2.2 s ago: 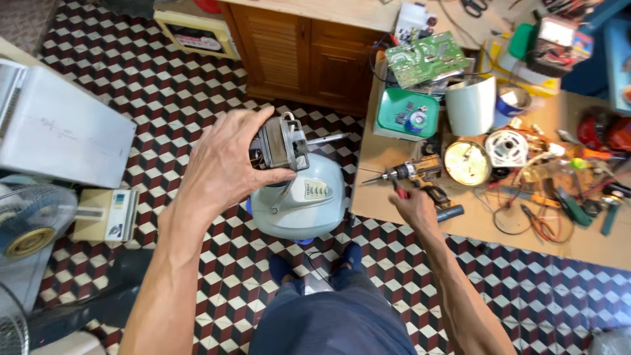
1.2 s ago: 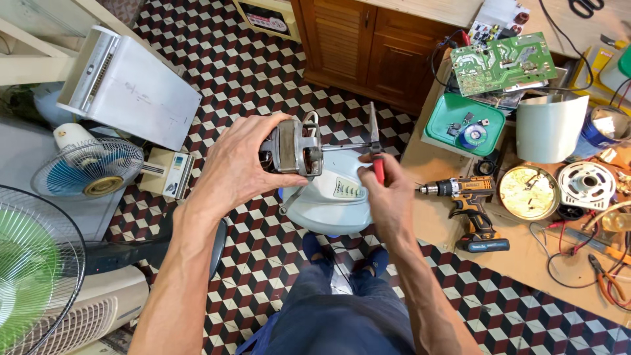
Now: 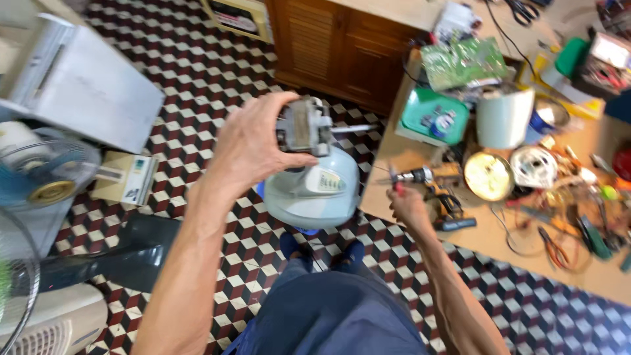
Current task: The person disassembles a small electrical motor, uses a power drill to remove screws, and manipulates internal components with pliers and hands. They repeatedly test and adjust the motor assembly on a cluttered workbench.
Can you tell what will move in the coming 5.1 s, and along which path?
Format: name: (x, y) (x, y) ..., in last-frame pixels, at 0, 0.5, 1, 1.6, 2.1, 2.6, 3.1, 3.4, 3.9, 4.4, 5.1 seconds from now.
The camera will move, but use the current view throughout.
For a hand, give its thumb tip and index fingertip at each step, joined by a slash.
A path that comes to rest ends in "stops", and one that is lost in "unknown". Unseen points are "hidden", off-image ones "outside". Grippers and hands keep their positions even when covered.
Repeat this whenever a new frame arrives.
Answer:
metal electric fan motor: (304, 127) (315, 138) (318, 141) (320, 139) (323, 137) (325, 141) (321, 138) (325, 135) (350, 135) (344, 129) (341, 102)
red-handled needle-nose pliers: (395, 182) (414, 216) stops
left hand: (317, 169)/(294, 98) (324, 181)/(309, 106) (322, 181)/(311, 108) (310, 182)/(281, 101) (311, 179)/(286, 109) (336, 187)/(293, 96) (325, 175)/(310, 105) (319, 169)/(324, 110) (328, 160)/(296, 111) (358, 138)/(307, 130) (353, 111)/(291, 85)
right hand: (393, 193)/(393, 200) (419, 168)/(413, 169) (379, 142)/(376, 165) (387, 149)/(383, 153) (394, 151)/(396, 140) (401, 139)/(386, 155) (474, 166)/(445, 165) (448, 215)/(437, 221) (441, 216)/(431, 220) (442, 219)/(434, 223) (432, 230)/(424, 235)

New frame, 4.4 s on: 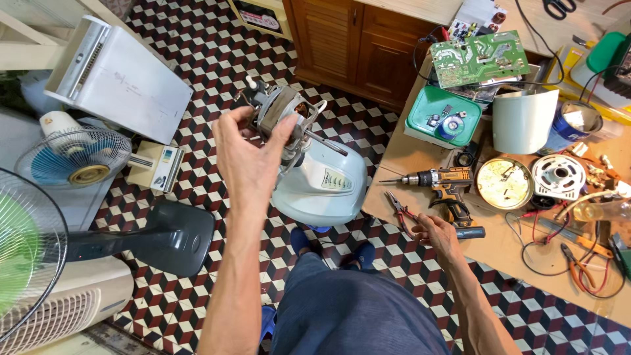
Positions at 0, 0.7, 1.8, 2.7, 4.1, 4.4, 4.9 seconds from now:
metal electric fan motor: (280, 112) (276, 86) (320, 107) (315, 110) (302, 117) stops
yellow and black cordless drill: (450, 186) (450, 186) (447, 182) (534, 123) (456, 139) (458, 136) (454, 141)
left hand: (295, 121)/(251, 114) (287, 94)/(235, 71) (334, 147)/(303, 71) (346, 138)/(281, 83) (317, 136)/(272, 92) (317, 137)/(271, 92) (328, 153)/(273, 91)
right hand: (423, 215)/(418, 220) (413, 225)/(408, 231) (440, 208)/(458, 201) (509, 156)/(493, 134) (430, 154)/(427, 131) (429, 156)/(424, 136) (428, 164)/(412, 152)

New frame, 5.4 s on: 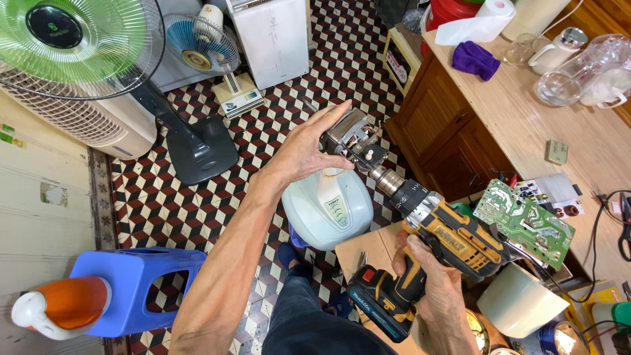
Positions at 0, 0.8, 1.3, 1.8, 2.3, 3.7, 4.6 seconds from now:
metal electric fan motor: (353, 136) (353, 137) (356, 137) (359, 137) (362, 136) (378, 139) (378, 132)
yellow and black cordless drill: (440, 241) (441, 245) (443, 246) (445, 244) (455, 246) (433, 303) (440, 286)
left hand: (349, 173)/(351, 101) (353, 174)/(349, 100) (340, 158)/(341, 139) (341, 154)/(343, 143) (347, 155)/(349, 145) (351, 167)/(368, 120) (360, 171)/(396, 116)
right hand: (412, 244)/(412, 228) (416, 249)/(414, 235) (419, 248)/(418, 231) (420, 249)/(419, 234) (427, 252)/(422, 232) (424, 300)/(426, 303) (384, 172)/(388, 160)

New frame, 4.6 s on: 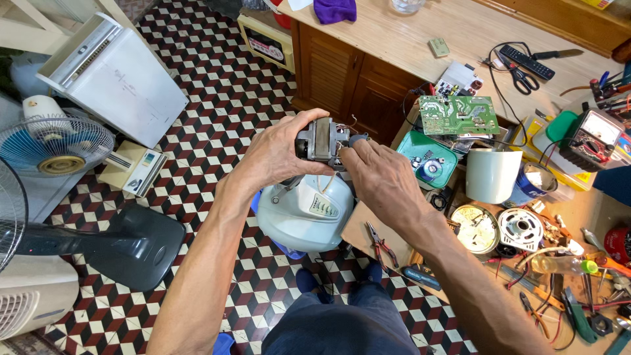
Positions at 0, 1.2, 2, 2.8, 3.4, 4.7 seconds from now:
metal electric fan motor: (324, 141) (293, 150) (307, 159) (280, 170) (271, 178) (272, 182)
yellow and black cordless drill: (442, 229) (442, 229) (462, 200) (392, 199) (370, 214) (351, 248)
left hand: (330, 180)/(328, 118) (294, 107)/(274, 123) (305, 130)/(308, 135) (282, 136)/(286, 153) (266, 146)/(271, 149) (266, 149)/(274, 154)
right hand: (350, 170)/(348, 160) (425, 243)/(421, 245) (436, 220)/(427, 220) (371, 220)/(365, 220) (356, 237)/(356, 243) (352, 280)/(347, 277)

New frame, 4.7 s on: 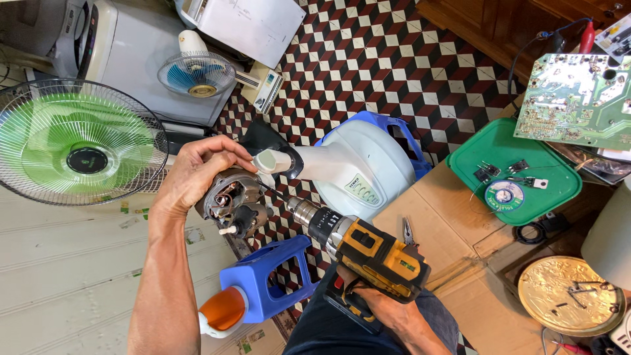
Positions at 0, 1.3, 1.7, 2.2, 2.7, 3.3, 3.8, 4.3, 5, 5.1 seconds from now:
metal electric fan motor: (233, 199) (245, 194) (242, 195) (230, 203) (234, 200) (236, 203) (248, 196) (238, 209) (236, 186) (237, 188)
yellow and black cordless drill: (371, 256) (382, 250) (373, 275) (363, 281) (357, 292) (356, 308) (375, 301) (492, 282) (456, 244) (454, 240)
left hand: (232, 155)/(247, 158) (238, 153)/(256, 153) (235, 149)/(254, 149) (230, 173)/(253, 165) (229, 173)/(249, 171) (239, 177)/(248, 181) (243, 164)/(259, 164) (232, 178)/(249, 171) (236, 149)/(247, 135) (242, 151)/(250, 137)
right hand: (363, 289)/(358, 284) (353, 260)/(359, 254) (344, 270)/(350, 263) (347, 276)/(349, 264) (353, 280)/(353, 265) (359, 287)/(361, 269) (380, 275)/(379, 255) (477, 269)/(464, 261) (443, 243)/(437, 241) (443, 231)/(437, 231)

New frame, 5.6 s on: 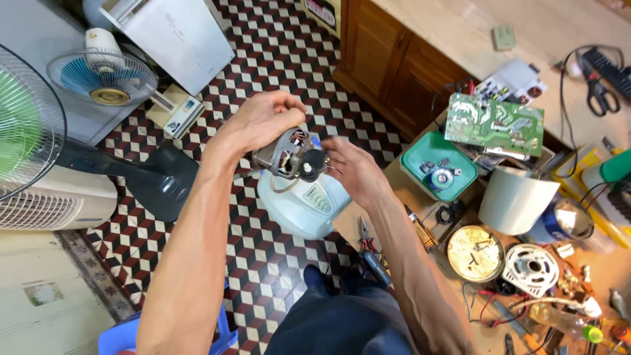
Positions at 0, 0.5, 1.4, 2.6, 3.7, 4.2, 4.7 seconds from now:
metal electric fan motor: (289, 153) (293, 152) (274, 150) (307, 157) stops
left hand: (303, 117)/(303, 112) (302, 117)/(300, 109) (281, 117)/(282, 110) (300, 182)/(311, 109) (290, 199)/(308, 140) (288, 197)/(307, 138) (294, 193)/(299, 109)
right hand: (341, 144)/(328, 146) (316, 137)/(315, 134) (444, 234)/(442, 233) (300, 200)/(325, 130) (308, 206)/(333, 143) (309, 204)/(335, 142) (308, 201)/(332, 137)

